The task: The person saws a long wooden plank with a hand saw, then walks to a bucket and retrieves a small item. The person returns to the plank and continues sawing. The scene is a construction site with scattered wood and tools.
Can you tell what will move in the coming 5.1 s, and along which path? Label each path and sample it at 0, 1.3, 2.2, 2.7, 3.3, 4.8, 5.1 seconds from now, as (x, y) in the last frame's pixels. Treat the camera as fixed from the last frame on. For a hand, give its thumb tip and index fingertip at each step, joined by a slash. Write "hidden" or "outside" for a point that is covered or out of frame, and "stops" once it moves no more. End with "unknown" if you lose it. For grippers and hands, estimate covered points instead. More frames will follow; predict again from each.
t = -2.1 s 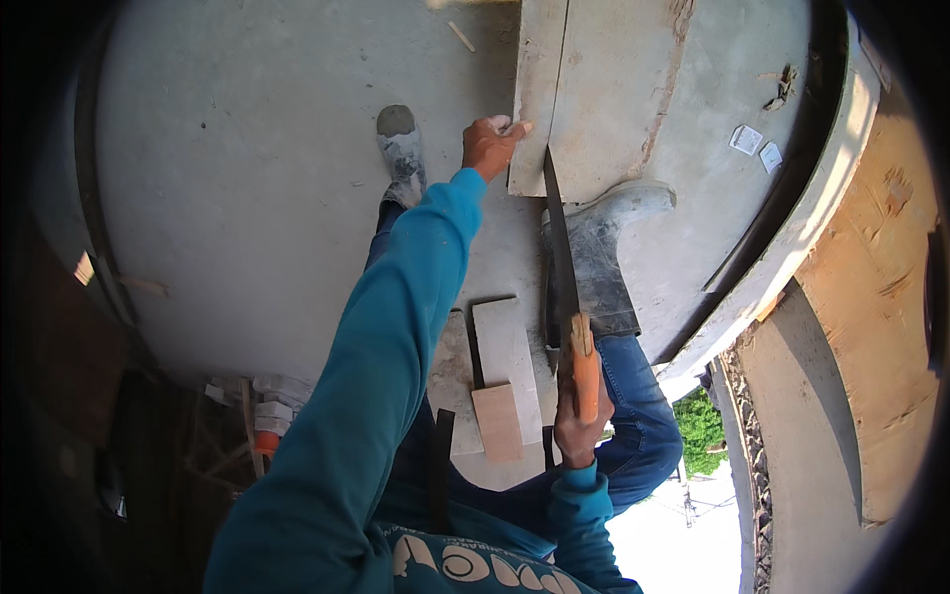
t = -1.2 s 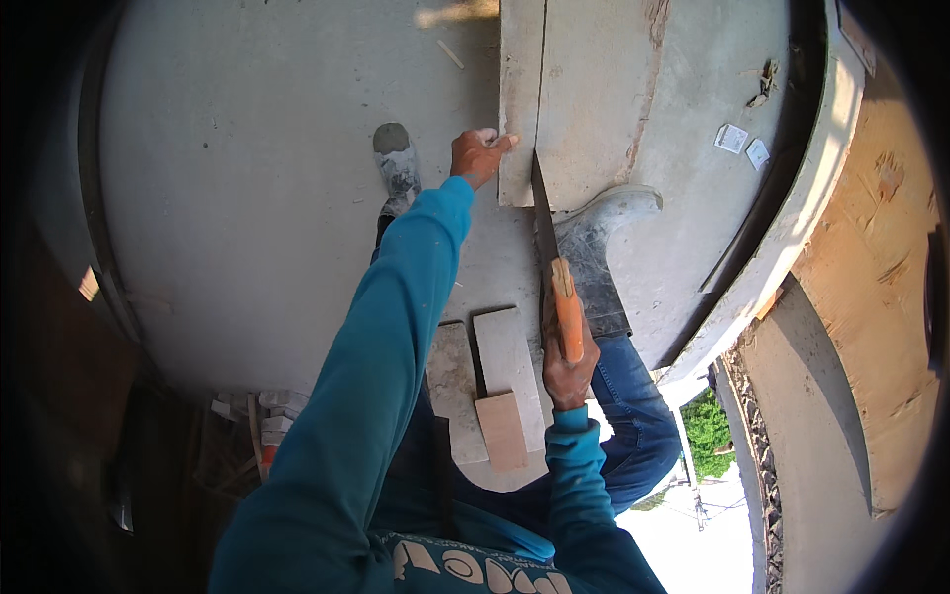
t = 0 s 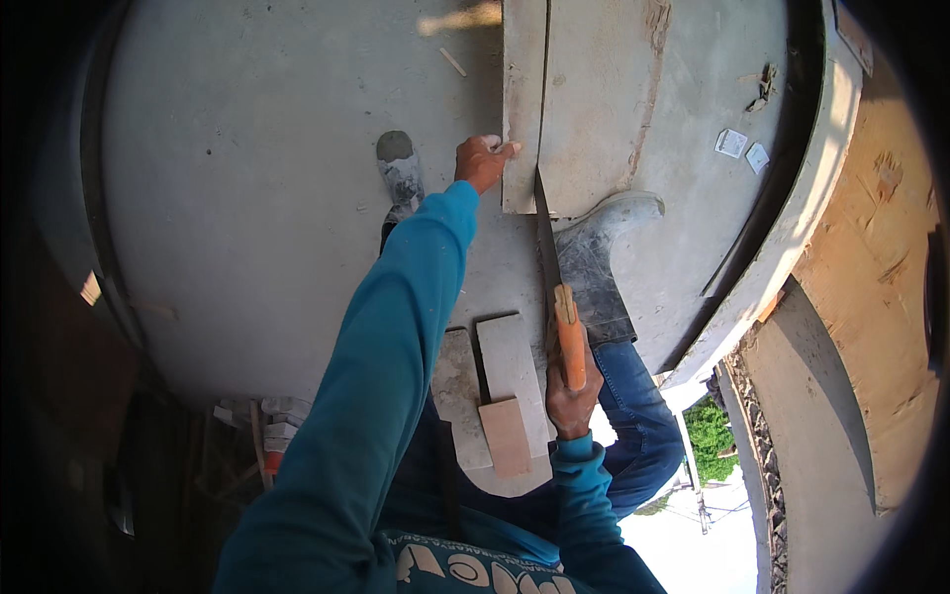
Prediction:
hand saw with orange handle: (557, 279) (793, 481) (647, 372) (633, 405) (624, 427) (593, 418) (586, 429)
narrow wooden strip: (524, 92) outside (182, 234) (509, 163) (624, 291) (680, 334) (672, 385)
left hand: (518, 138)/(488, 131) (363, 189)/(316, 160) (213, 343)/(194, 334) (303, 314)/(250, 283) (454, 353)/(413, 306) (587, 363)/(613, 311) (622, 407)/(652, 380)
right hand: (560, 350)/(572, 318) (685, 548)/(740, 510) (613, 396)/(629, 365) (614, 422)/(623, 394) (614, 434)/(618, 420) (586, 425)/(587, 410) (584, 433)/(582, 423)

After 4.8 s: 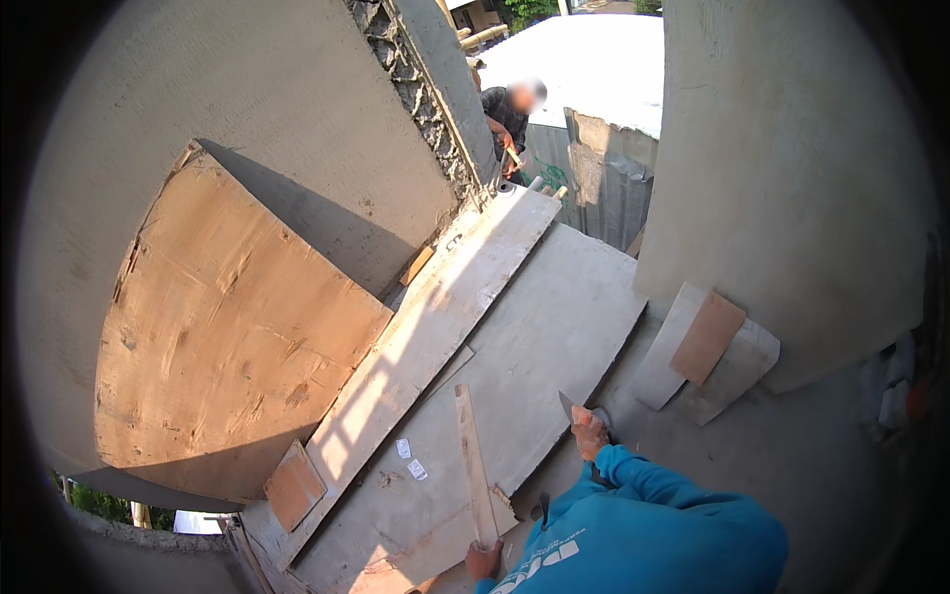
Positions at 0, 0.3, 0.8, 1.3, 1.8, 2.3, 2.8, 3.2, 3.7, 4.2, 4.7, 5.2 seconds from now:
hand saw with orange handle: (574, 413) (608, 356) (621, 344) (624, 342) (620, 343) (622, 338) (633, 342) (643, 346) (648, 351) (654, 354) (664, 359) (641, 355)
narrow wooden strip: (475, 466) (498, 407) (505, 350) (513, 370) (518, 379) (515, 368) (519, 340) (523, 321) (544, 321) (574, 301) (575, 297) (569, 329)
left hand: (501, 540)/(480, 547) (516, 483)/(491, 486) (526, 405)/(501, 414) (532, 412)/(509, 424) (538, 417)/(513, 431) (536, 411)/(514, 423) (541, 381)/(519, 391) (547, 354)/(528, 368) (562, 361)/(540, 370) (583, 340)/(561, 345) (566, 333)/(556, 329) (567, 417)/(558, 425)
right hand: (574, 431)/(578, 414) (605, 374)/(612, 357) (620, 361)/(625, 346) (623, 356)/(627, 345) (618, 358)/(621, 346) (621, 353)/(624, 343) (633, 356)/(637, 346) (646, 361)/(648, 347) (651, 366)/(653, 351) (668, 368)/(665, 359) (685, 367)/(678, 356) (663, 355)/(661, 349)

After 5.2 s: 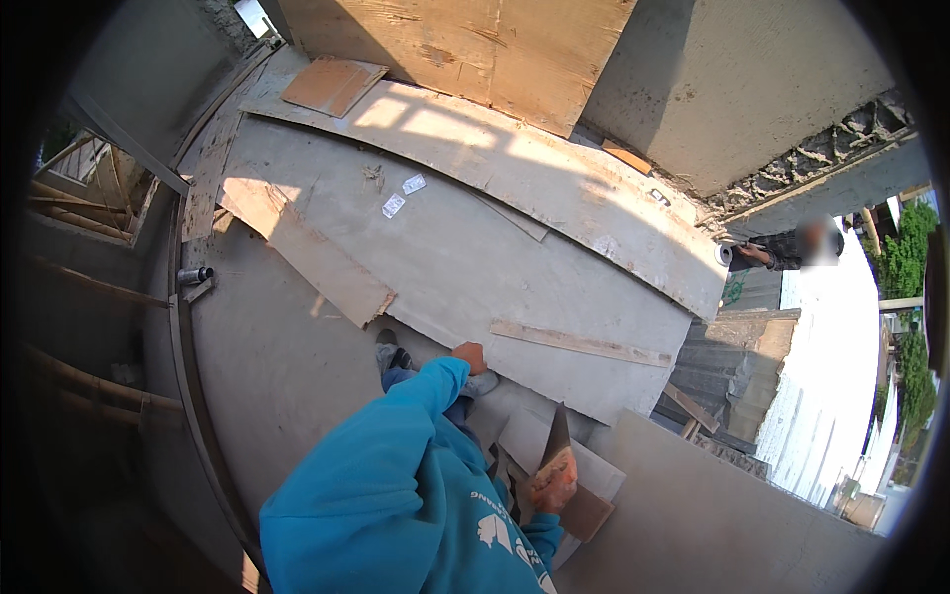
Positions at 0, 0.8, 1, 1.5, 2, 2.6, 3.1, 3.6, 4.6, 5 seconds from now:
hand saw with orange handle: (557, 445) (511, 372) (516, 367) (419, 373) (308, 312) (264, 271) (192, 226) (166, 230) (124, 182) (103, 162)
left hand: (485, 366)/(476, 355) (385, 394)/(384, 402) (387, 401)/(385, 410) (331, 429)/(334, 431) (308, 441)/(319, 443) (248, 384)/(257, 387) (239, 387)/(247, 386) (171, 351)/(179, 355) (145, 293)/(150, 295) (132, 250)/(136, 253)
right hand: (555, 471)/(562, 464) (526, 393)/(529, 368) (530, 385)/(532, 362) (424, 382)/(428, 365) (327, 328)/(319, 323) (266, 276)/(266, 266) (197, 234)/(195, 223) (168, 236)/(169, 227) (126, 188)/(127, 180) (105, 168)/(107, 158)

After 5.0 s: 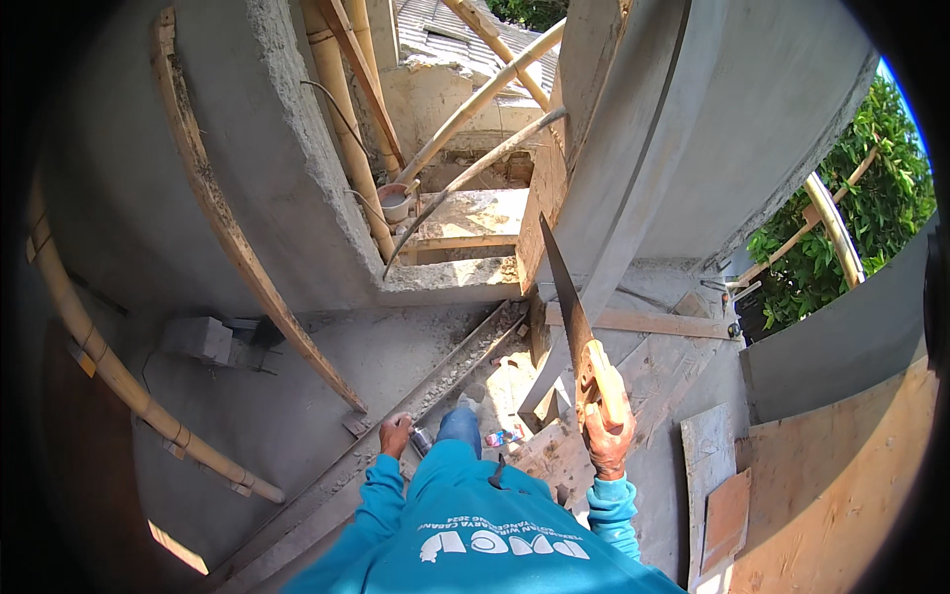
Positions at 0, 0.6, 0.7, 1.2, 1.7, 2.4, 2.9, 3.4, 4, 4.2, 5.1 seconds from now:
hand saw with orange handle: (580, 330) (600, 184) (605, 187) (628, 203) (610, 251) (541, 437) (521, 439) (531, 439) (531, 436) (551, 429) (566, 489)
left hand: (410, 417)/(408, 414) (467, 214)/(456, 206) (497, 182)/(484, 169) (534, 154)/(531, 136) (533, 161)/(525, 131) (526, 308)/(527, 303) (534, 293)/(534, 287) (537, 283)/(538, 278) (529, 288)/(530, 283) (481, 327)/(483, 326) (481, 374)/(481, 374)
right hand: (590, 407)/(608, 373) (602, 266)/(631, 233) (608, 265)/(638, 233) (632, 268)/(656, 247) (612, 327)/(632, 312) (531, 457)/(547, 447) (514, 465)/(524, 457) (526, 461)/(536, 452) (512, 457)/(530, 450) (519, 453)/(544, 446) (531, 516)/(563, 510)

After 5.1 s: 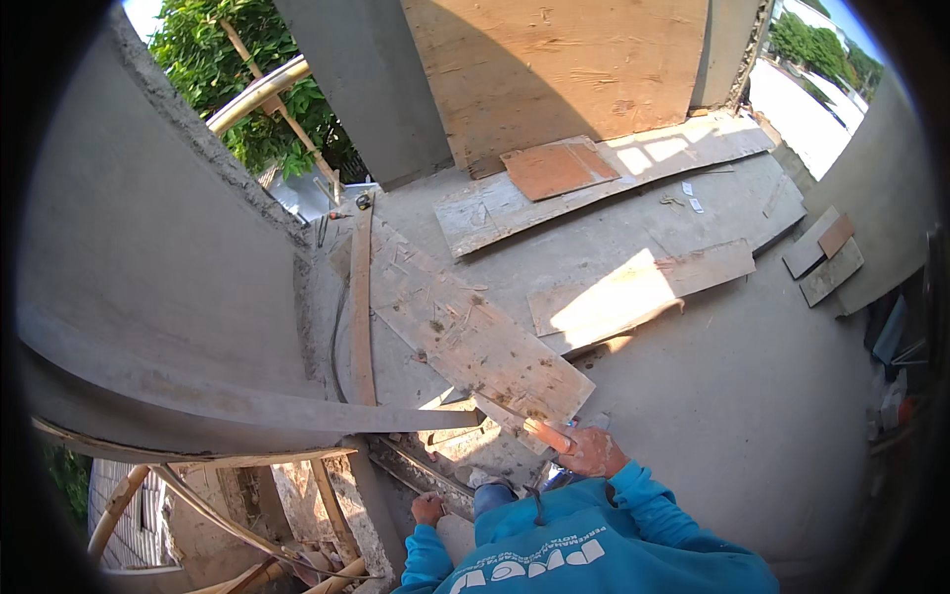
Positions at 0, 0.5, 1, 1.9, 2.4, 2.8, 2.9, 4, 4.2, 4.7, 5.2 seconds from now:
hand saw with orange handle: (525, 426) (687, 358) (723, 404) (831, 394) (827, 320) (840, 300) (845, 303) (858, 270) (859, 277) (857, 275) (865, 287)
left hand: (438, 498)/(439, 496) (527, 407)/(521, 395) (604, 367)/(596, 357) (788, 362)/(786, 365) (813, 337)/(808, 344) (818, 274)/(812, 278) (819, 257)/(815, 260) (831, 229)/(827, 234) (834, 228)/(830, 233) (830, 229)/(826, 233) (846, 243)/(844, 247)
right hand: (561, 456)/(550, 422) (687, 402)/(695, 368) (713, 422)/(733, 402) (819, 400)/(830, 391) (821, 332)/(829, 327) (837, 308)/(842, 308) (841, 307)/(846, 309) (857, 276)/(859, 273) (858, 279)/(861, 281) (855, 275)/(860, 284) (863, 285)/(866, 293)

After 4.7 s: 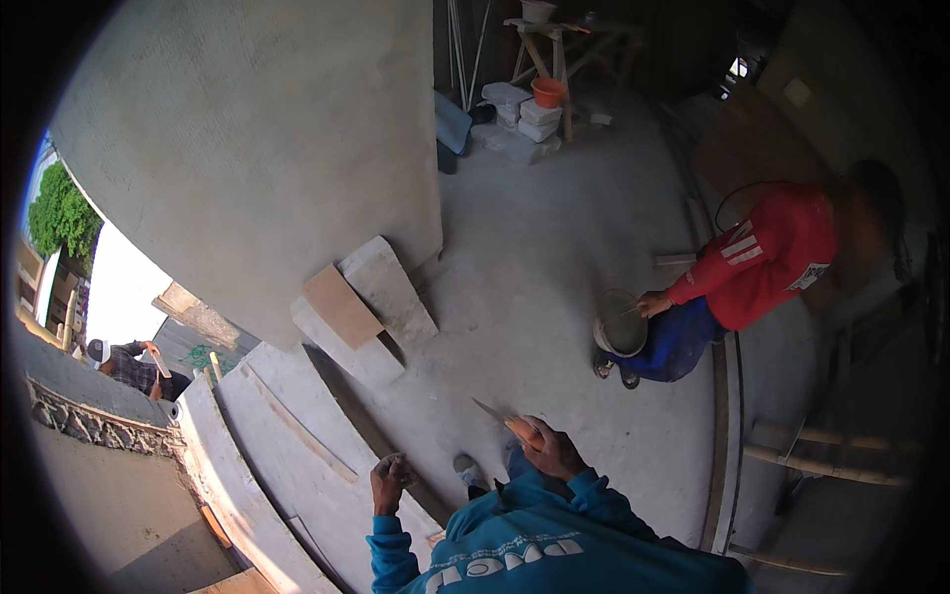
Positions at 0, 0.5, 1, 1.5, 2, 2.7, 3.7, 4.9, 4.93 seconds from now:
hand saw with orange handle: (511, 423) (518, 377) (591, 310) (617, 310) (596, 369) (621, 265) (605, 203) (588, 119) (588, 122)
left hand: (399, 458)/(404, 457) (415, 409)/(418, 406) (484, 343)/(492, 337) (498, 297)/(502, 297) (529, 270)/(526, 277) (543, 219)/(546, 222) (491, 140)/(491, 145) (520, 36)/(519, 36) (521, 33)/(520, 32)
right hand: (523, 445)/(527, 415) (523, 398)/(525, 371) (594, 329)/(597, 306) (619, 331)/(634, 315) (612, 377)/(600, 375) (620, 271)/(627, 262) (599, 194)/(605, 202) (591, 120)/(593, 124) (591, 123)/(593, 127)

